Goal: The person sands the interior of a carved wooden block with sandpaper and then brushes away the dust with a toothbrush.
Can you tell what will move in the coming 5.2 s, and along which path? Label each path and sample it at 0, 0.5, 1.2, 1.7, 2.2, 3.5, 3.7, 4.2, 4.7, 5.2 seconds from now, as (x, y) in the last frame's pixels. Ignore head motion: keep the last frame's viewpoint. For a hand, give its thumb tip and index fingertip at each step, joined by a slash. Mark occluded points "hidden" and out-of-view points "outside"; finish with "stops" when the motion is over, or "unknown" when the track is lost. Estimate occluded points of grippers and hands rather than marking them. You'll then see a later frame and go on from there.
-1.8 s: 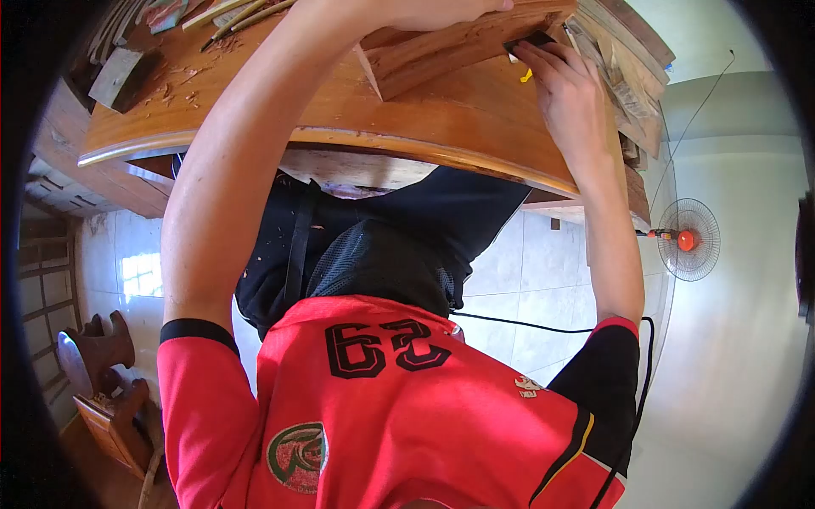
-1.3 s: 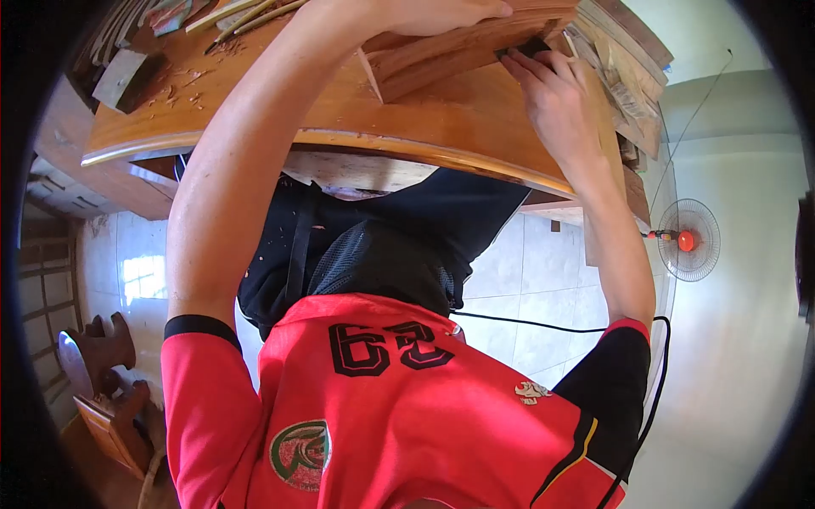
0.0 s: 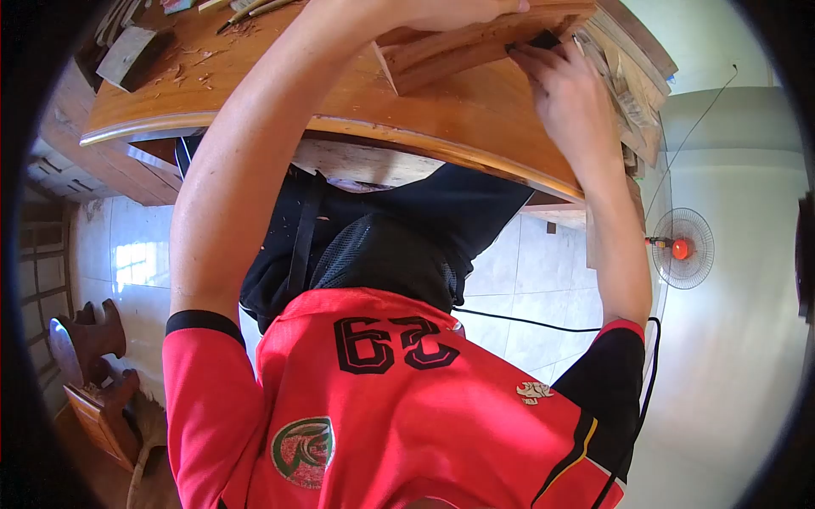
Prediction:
carved wooden block: (474, 43) (476, 40) (480, 34) (438, 17) (428, 27) (434, 27) (461, 5) outside (478, 2) outside
dark folded sandpaper: (535, 42) (547, 43) (564, 45) (510, 27) (515, 27) (497, 31) (585, 75) (551, 51) stops

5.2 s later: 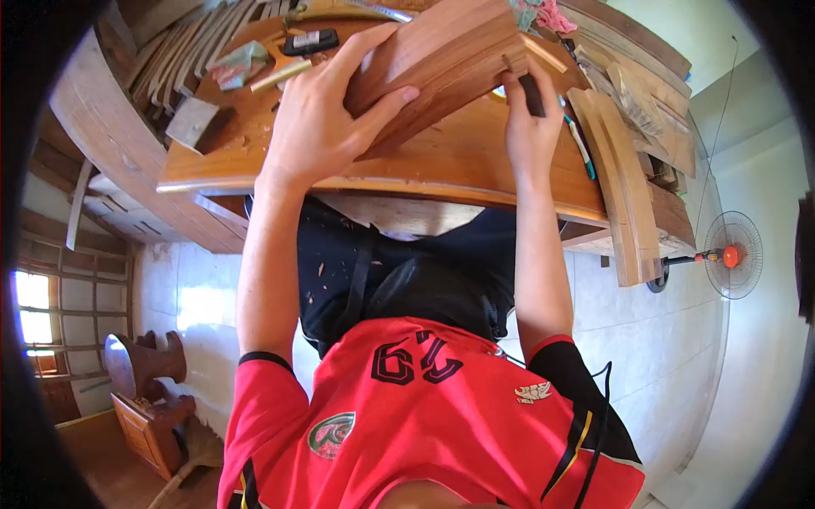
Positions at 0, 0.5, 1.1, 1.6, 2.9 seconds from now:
carved wooden block: (433, 71) (405, 41) (463, 59) (467, 98) (446, 75)
dark folded sandpaper: (531, 94) (517, 95) (549, 164) (634, 97) hidden
left hand: (404, 94)/(391, 30) (352, 30)/(321, 18) (325, 48)/(370, 38) (360, 36)/(341, 1) (438, 18)/outside
right hand: (499, 82)/(523, 53) (550, 87)/(530, 67) (571, 86)/(547, 84) (596, 57)/(592, 52) (415, 16)/outside

